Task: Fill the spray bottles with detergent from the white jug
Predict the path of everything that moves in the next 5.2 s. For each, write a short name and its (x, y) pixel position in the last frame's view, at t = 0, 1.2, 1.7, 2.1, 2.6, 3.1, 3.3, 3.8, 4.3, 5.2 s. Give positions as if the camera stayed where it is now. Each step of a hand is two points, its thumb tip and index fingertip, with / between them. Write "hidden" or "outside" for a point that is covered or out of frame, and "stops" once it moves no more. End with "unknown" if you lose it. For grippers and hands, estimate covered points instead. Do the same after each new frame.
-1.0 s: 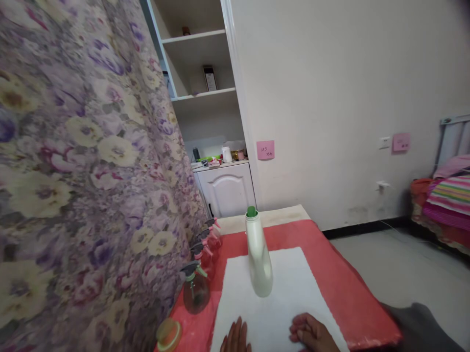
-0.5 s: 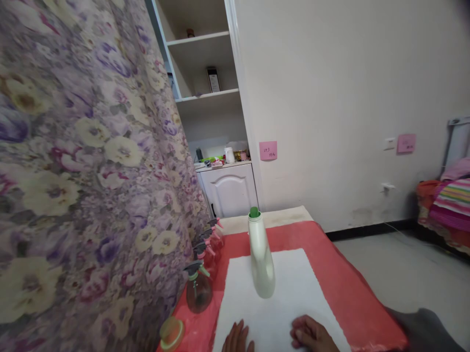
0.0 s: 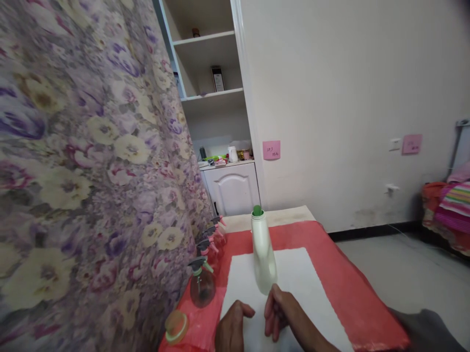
green translucent spray bottle: (203, 287) (203, 287) (200, 288) (218, 298) (268, 335) outside outside stops
gray and green spray head with tube: (198, 265) (198, 265) (198, 267) (206, 274) (248, 289) (248, 307) (247, 307) (246, 303) (242, 310) (243, 306)
right hand: (277, 280)/(265, 317) (270, 268)/(266, 310) unknown

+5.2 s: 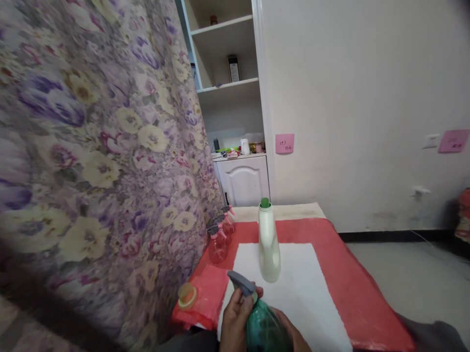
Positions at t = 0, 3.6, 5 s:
green translucent spray bottle: (265, 327) (287, 302) (254, 287)
gray and green spray head with tube: (244, 286) (208, 272) (208, 273)
left hand: (250, 295)/(252, 285) (221, 277)/(214, 268) (240, 292)/(242, 287)
right hand: outside/(261, 311) (289, 325)/(290, 289) (263, 307)/(266, 282)

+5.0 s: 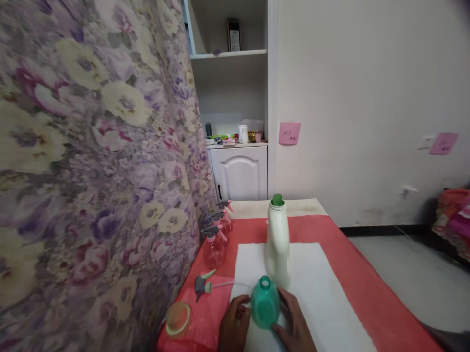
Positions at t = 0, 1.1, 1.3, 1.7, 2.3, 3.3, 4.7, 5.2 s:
green translucent spray bottle: (265, 302) (265, 303) (265, 303) (265, 303) (265, 303) (265, 302) (266, 299) (265, 273)
white detergent jug with green spout: (278, 243) (281, 243) (287, 241) (320, 247) (331, 259) stops
left hand: (248, 309)/(249, 300) (247, 307)/(249, 302) (248, 307)/(249, 302) (248, 305)/(248, 300) (250, 301)/(248, 295) (274, 305)/(256, 276) (274, 311)/(257, 273) (273, 281)/(259, 253)
right hand: (277, 326)/(279, 293) (279, 242)/(284, 251) (290, 236)/(297, 246) (327, 245)/(334, 255) (343, 265)/(349, 276) (342, 267)/(346, 275) (341, 268)/(348, 278) (341, 268)/(351, 282)

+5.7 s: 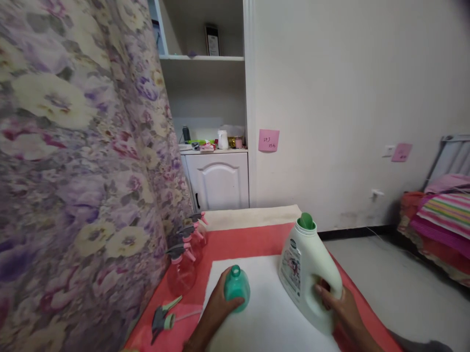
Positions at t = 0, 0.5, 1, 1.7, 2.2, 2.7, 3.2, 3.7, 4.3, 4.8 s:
white detergent jug with green spout: (310, 275) (310, 276) (304, 276) (295, 272) (300, 285) (298, 281) (299, 277) (299, 275) (297, 273) (295, 272)
left hand: (243, 299)/(234, 268) (242, 300)/(232, 267) (237, 284)/(237, 264) (237, 279)/(241, 268) stops
right hand: (315, 286)/(323, 296) (315, 287)/(325, 298) (326, 272)/(325, 298) (296, 251)/(312, 269) (291, 276)/(304, 279) (286, 274)/(299, 275) (282, 269)/(296, 269) (280, 266)/(294, 266) (279, 266)/(295, 265) (277, 265)/(295, 262)

